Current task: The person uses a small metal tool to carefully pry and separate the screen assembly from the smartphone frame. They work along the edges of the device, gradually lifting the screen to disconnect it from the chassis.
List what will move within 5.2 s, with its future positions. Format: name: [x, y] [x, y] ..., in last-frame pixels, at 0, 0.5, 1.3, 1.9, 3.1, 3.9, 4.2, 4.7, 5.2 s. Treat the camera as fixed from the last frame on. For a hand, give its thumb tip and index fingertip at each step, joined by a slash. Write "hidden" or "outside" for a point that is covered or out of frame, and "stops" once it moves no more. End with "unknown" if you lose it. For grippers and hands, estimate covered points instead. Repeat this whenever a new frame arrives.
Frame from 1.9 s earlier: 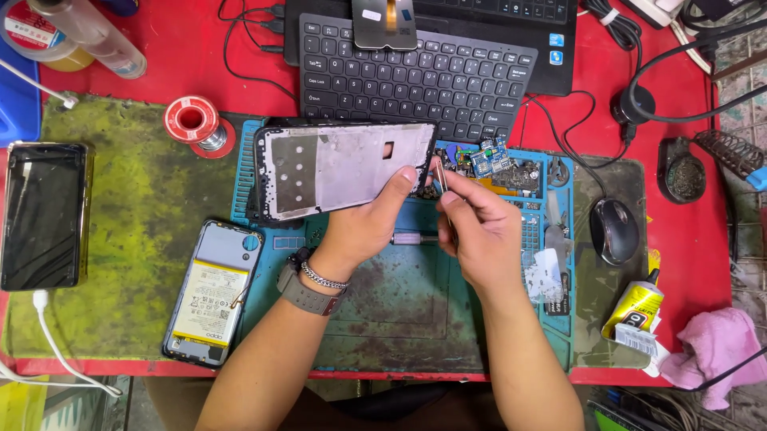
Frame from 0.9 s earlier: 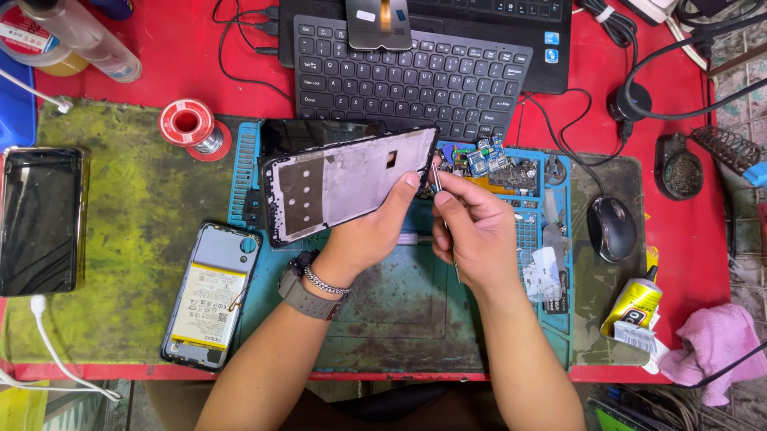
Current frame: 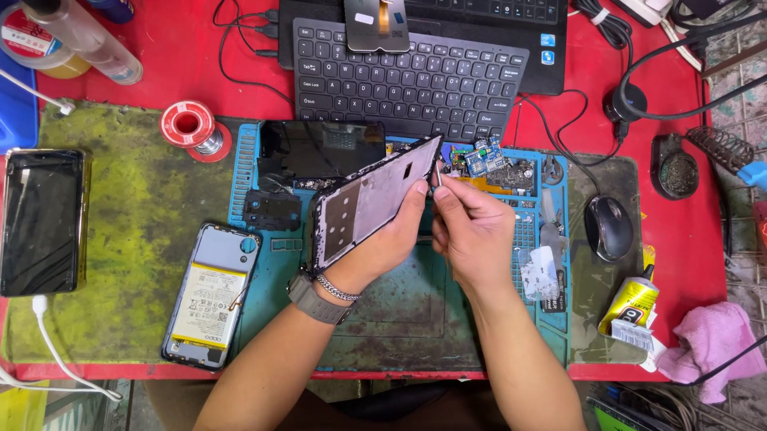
smartphone frame with silver inner plate: [376, 198] [379, 201] [375, 199] [380, 205] [372, 201] [355, 191] [358, 193] [369, 201] [394, 212]
thin metal pry tool: [439, 182] [448, 180] [438, 181] [438, 183] [456, 177] [447, 183] [445, 182] [446, 184] [454, 182]
left hand: [453, 184]/[423, 173] [453, 187]/[425, 174] [445, 176]/[421, 168] [453, 182]/[432, 177] [448, 195]/[427, 181] [432, 189]/[417, 155] [431, 188]/[416, 158] [441, 189]/[421, 171] [456, 203]/[431, 180]
right hand: [438, 190]/[434, 172] [444, 187]/[439, 177] [434, 193]/[433, 173] [445, 190]/[438, 173] [458, 186]/[446, 185] [448, 193]/[452, 167] [447, 197]/[451, 168] [446, 197]/[450, 166] [454, 190]/[457, 164]

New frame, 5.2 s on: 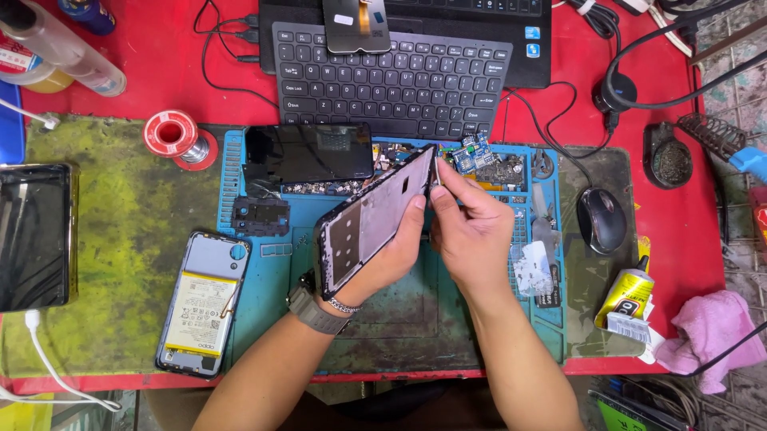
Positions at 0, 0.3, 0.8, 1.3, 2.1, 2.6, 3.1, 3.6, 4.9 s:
smartphone frame with silver inner plate: [379, 213] [377, 214] [366, 213] [371, 219] [388, 233] [375, 222] [365, 216] [372, 219] [375, 223]
left hand: [439, 201]/[415, 179] [443, 206]/[419, 190] [439, 193]/[414, 170] [418, 194]/[408, 157] [420, 203]/[419, 172] [438, 206]/[427, 185] [439, 189]/[422, 171] [438, 196]/[417, 174] [422, 197]/[413, 158]

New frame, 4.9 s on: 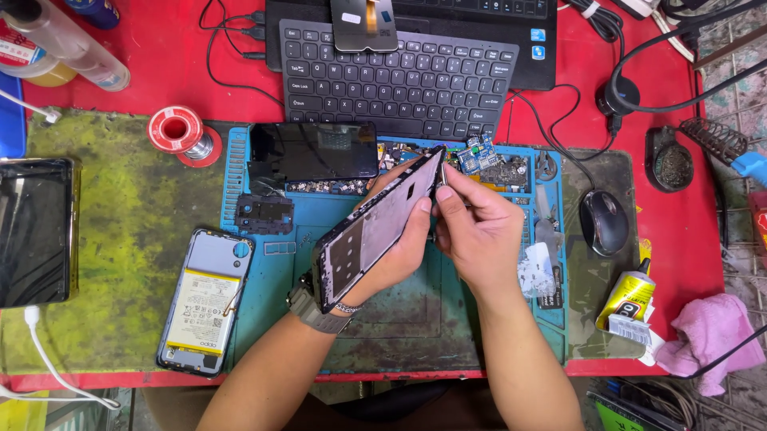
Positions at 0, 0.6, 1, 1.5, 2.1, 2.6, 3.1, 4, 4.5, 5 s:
smartphone frame with silver inner plate: [383, 223] [389, 226] [391, 224] [387, 212] [374, 197] [362, 192] [358, 189] [357, 188] [357, 187] [358, 182]
thin metal pry tool: [443, 181] [449, 179] [458, 178] [461, 175] [460, 174] [467, 181] [458, 169] [458, 168] [457, 169] [464, 183]
left hand: [431, 197]/[422, 157] [429, 200]/[423, 166] [440, 209]/[440, 175] [445, 215]/[433, 200] [439, 206]/[424, 186] [437, 204]/[436, 179] [440, 206]/[436, 179] [432, 202]/[432, 175] stops
right hand: [444, 192]/[444, 167] [449, 188]/[446, 165] [457, 184]/[452, 170] [463, 180]/[454, 177] [458, 181]/[465, 170] [459, 178]/[458, 166] [463, 173]/[459, 165] [466, 171]/[458, 165] [461, 173]/[462, 167] [461, 175]/[468, 169]

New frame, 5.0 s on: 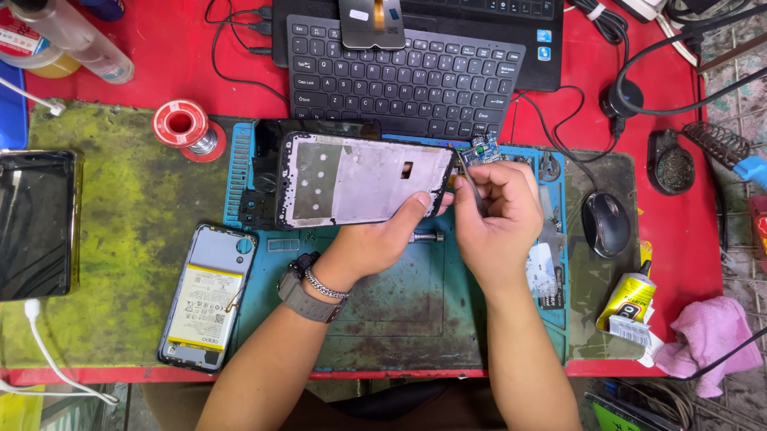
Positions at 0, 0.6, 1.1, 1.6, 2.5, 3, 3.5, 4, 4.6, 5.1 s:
smartphone frame with silver inner plate: [366, 180] [363, 177] [359, 168] [359, 163] [358, 142] [360, 143] [357, 142] [357, 143] [356, 142] [341, 133]
thin metal pry tool: [471, 182] [472, 182] [462, 168] [473, 165] [474, 168] [489, 183] [480, 176] [485, 185] [462, 180] [449, 182]
left hand: [439, 202]/[439, 177] [435, 201]/[434, 169] [437, 207]/[441, 186] [427, 206]/[431, 191] [402, 179]/[395, 168] [406, 179]/[398, 170] [403, 177]/[396, 168] [404, 177]/[396, 168] [404, 177]/[396, 167] [390, 168]/[384, 157]
right hand: [468, 175]/[476, 168] [466, 177]/[474, 163] [472, 173]/[460, 167] [479, 170]/[473, 165] [479, 175]/[464, 163] [485, 182]/[475, 176] [477, 178]/[474, 168] [473, 184]/[474, 177] [468, 174]/[455, 176] [455, 194]/[438, 174]

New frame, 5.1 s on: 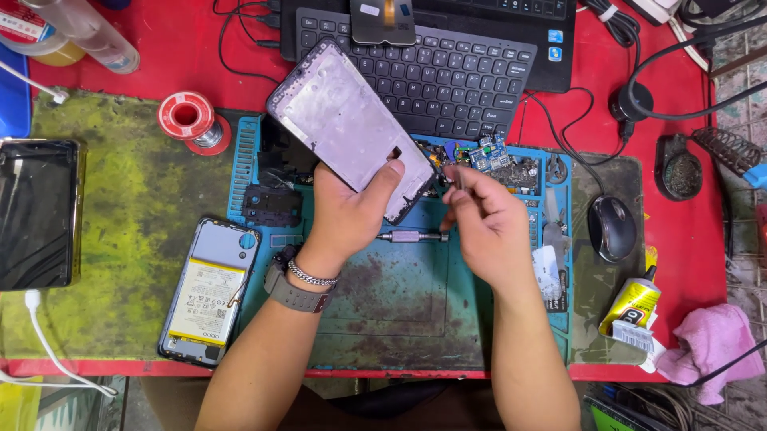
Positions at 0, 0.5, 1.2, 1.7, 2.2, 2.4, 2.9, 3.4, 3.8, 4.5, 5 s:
smartphone frame with silver inner plate: [350, 129] [342, 128] [354, 143] [368, 164] [356, 160] [352, 157] [344, 141] [343, 133] [348, 132] [355, 136] [362, 141]
thin metal pry tool: [458, 182] [437, 186] [441, 180] [444, 180] [441, 179] [441, 179] [444, 177] [438, 183] [438, 182] [438, 184] [435, 189]
left hand: [399, 166]/[393, 155] [398, 162]/[404, 136] [403, 167]/[412, 140] [412, 178]/[423, 151] [420, 178]/[423, 148] [419, 178]/[419, 149] [415, 174]/[409, 144] [411, 171]/[406, 145] [416, 172]/[418, 161] [423, 174]/[417, 166] [425, 186]/[423, 169]
right hand: [463, 194]/[447, 173] [434, 201]/[435, 173] [449, 191]/[437, 162] [447, 189]/[439, 161] [444, 191]/[437, 168] [445, 189]/[438, 169] [452, 184]/[437, 169] [443, 194]/[434, 172] [444, 195]/[435, 176] [440, 198]/[435, 176] [437, 200]/[434, 187]

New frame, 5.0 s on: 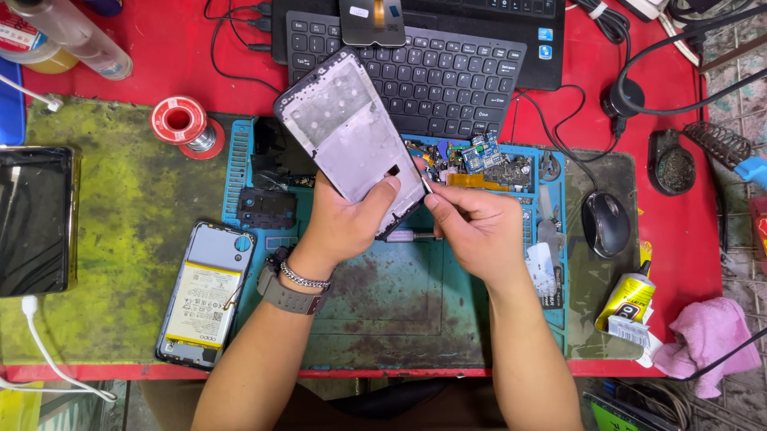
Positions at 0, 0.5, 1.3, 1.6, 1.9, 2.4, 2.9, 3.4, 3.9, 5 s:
smartphone frame with silver inner plate: [352, 141] [350, 140] [339, 136] [338, 136] [340, 138] [356, 146] [354, 145] [351, 143] [350, 145] [371, 148]
left hand: [416, 185]/[414, 168] [410, 183]/[410, 160] [399, 175]/[413, 154] [396, 176]/[412, 156] [393, 175]/[409, 155] [402, 184]/[405, 153] [405, 182]/[408, 151] [407, 188]/[404, 149] [407, 186]/[404, 147] [412, 184]/[410, 151]
right hand: [430, 199]/[426, 186] [442, 183]/[428, 181] [428, 194]/[421, 170] [430, 195]/[422, 174] [430, 196]/[420, 175] [427, 193]/[421, 178] [435, 187]/[421, 178] [447, 186]/[433, 176] [434, 187]/[425, 175] [435, 190]/[426, 177]

